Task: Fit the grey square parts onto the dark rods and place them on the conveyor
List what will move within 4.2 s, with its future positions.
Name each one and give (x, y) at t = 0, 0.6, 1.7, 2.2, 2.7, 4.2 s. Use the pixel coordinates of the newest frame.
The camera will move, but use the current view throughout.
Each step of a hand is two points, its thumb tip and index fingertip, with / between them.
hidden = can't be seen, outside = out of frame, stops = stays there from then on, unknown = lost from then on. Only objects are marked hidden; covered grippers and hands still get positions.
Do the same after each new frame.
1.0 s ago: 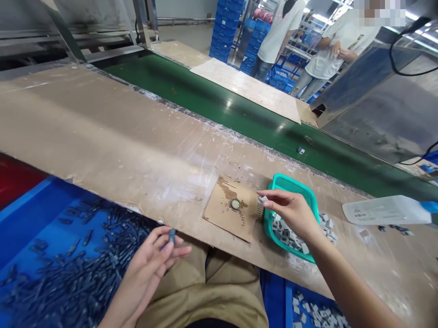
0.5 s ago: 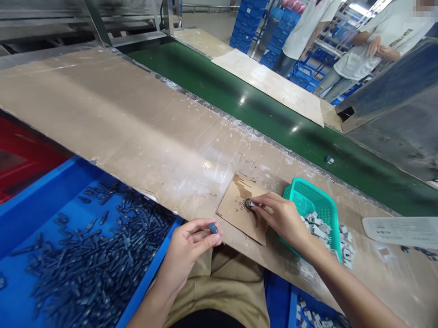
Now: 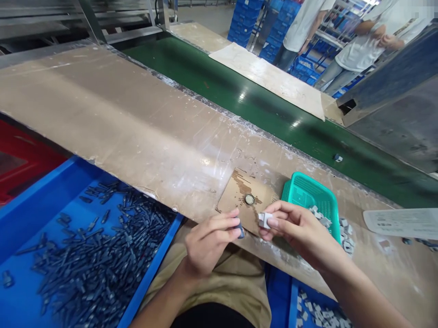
grey square part: (266, 220) (277, 242) (368, 144) stops
dark blue rod: (240, 231) (255, 236) (340, 146) (340, 146) hidden hidden
grey square part: hidden hidden hidden (298, 211) (299, 200) (263, 228)
dark blue rod: hidden hidden hidden hidden (128, 237) (248, 226)
left hand: (234, 234)/(244, 238) (249, 250)/(264, 254) unknown
right hand: (267, 218)/(263, 218) (269, 243)/(263, 238) (327, 151)/(324, 149) (299, 211)/(296, 208) (309, 203)/(295, 191) (262, 239)/(265, 224)

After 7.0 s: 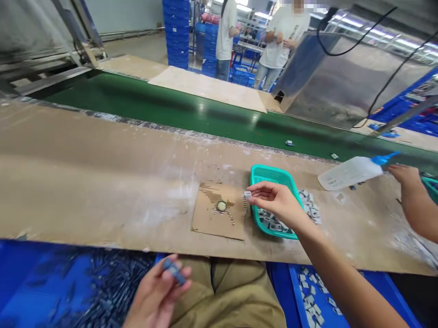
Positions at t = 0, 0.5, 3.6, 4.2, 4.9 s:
grey square part: (248, 195) (215, 207) (300, 160) stops
dark blue rod: (174, 272) (202, 231) hidden hidden hidden
grey square part: hidden hidden (266, 198) (218, 215) (233, 266)
dark blue rod: hidden hidden outside (189, 258) (222, 256)
left hand: (173, 273)/(171, 261) (199, 236)/(198, 231) outside/(115, 325) (191, 260)/(195, 245) (225, 264)/(223, 260)
right hand: (249, 200)/(246, 192) (224, 207)/(218, 205) (263, 194)/(256, 188) (225, 211)/(221, 207) (240, 269)/(238, 251)

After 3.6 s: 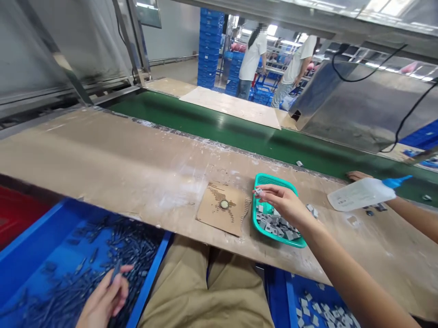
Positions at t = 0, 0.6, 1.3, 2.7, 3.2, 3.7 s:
grey square part: (258, 192) (219, 204) (221, 229) (288, 155) stops
dark blue rod: (116, 272) (191, 232) (217, 233) hidden hidden hidden
grey square part: hidden hidden hidden hidden (260, 206) (236, 197)
left hand: (126, 272)/(130, 272) (192, 232)/(197, 225) (218, 238)/(217, 237) unknown
right hand: (260, 193)/(255, 190) (227, 205)/(223, 203) (227, 239)/(229, 230) (266, 203)/(263, 195) (259, 208)/(258, 206) (239, 200)/(235, 195)

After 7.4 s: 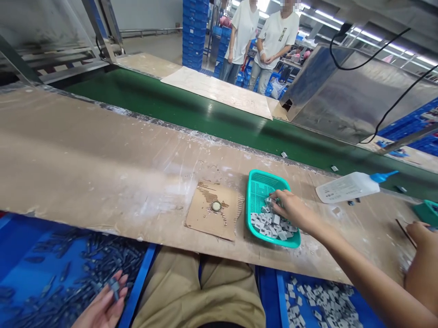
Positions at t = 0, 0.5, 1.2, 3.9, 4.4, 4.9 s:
grey square part: (271, 200) (224, 204) (203, 218) (268, 162) stops
dark blue rod: hidden (174, 256) (196, 243) (266, 162) stops
grey square part: hidden hidden hidden (263, 188) (225, 203) (215, 209)
right hand: (272, 202)/(271, 202) (233, 205)/(230, 200) (215, 218)/(215, 211) (264, 187)/(258, 186) (220, 206)/(219, 202) (216, 210)/(212, 206)

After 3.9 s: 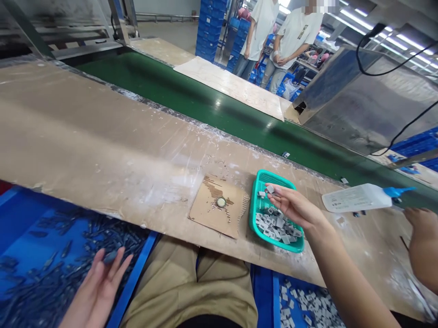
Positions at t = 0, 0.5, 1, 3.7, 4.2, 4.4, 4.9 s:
grey square part: (270, 189) (230, 199) (220, 205) (302, 150) stops
dark blue rod: hidden (182, 245) (189, 246) (302, 152) stops
grey square part: hidden hidden hidden hidden (277, 212) (275, 207) (229, 208)
right hand: (273, 187)/(266, 186) (227, 202)/(225, 197) (221, 205)/(217, 201) unknown

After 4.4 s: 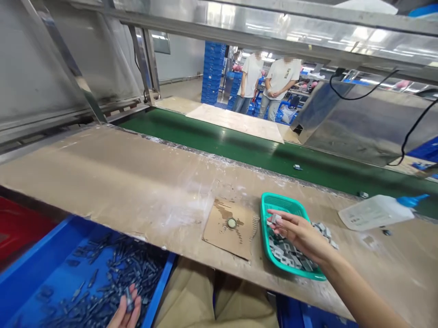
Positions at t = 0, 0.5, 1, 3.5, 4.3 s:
grey square part: (275, 219) (236, 221) (220, 226) (291, 179) (291, 179)
dark blue rod: hidden (183, 278) (204, 259) hidden hidden
grey square part: hidden hidden hidden (262, 216) (241, 247)
right hand: (277, 217)/(269, 211) (243, 225)/(241, 219) (232, 229)/(231, 224) (262, 219)/(257, 212) (239, 245)/(239, 245)

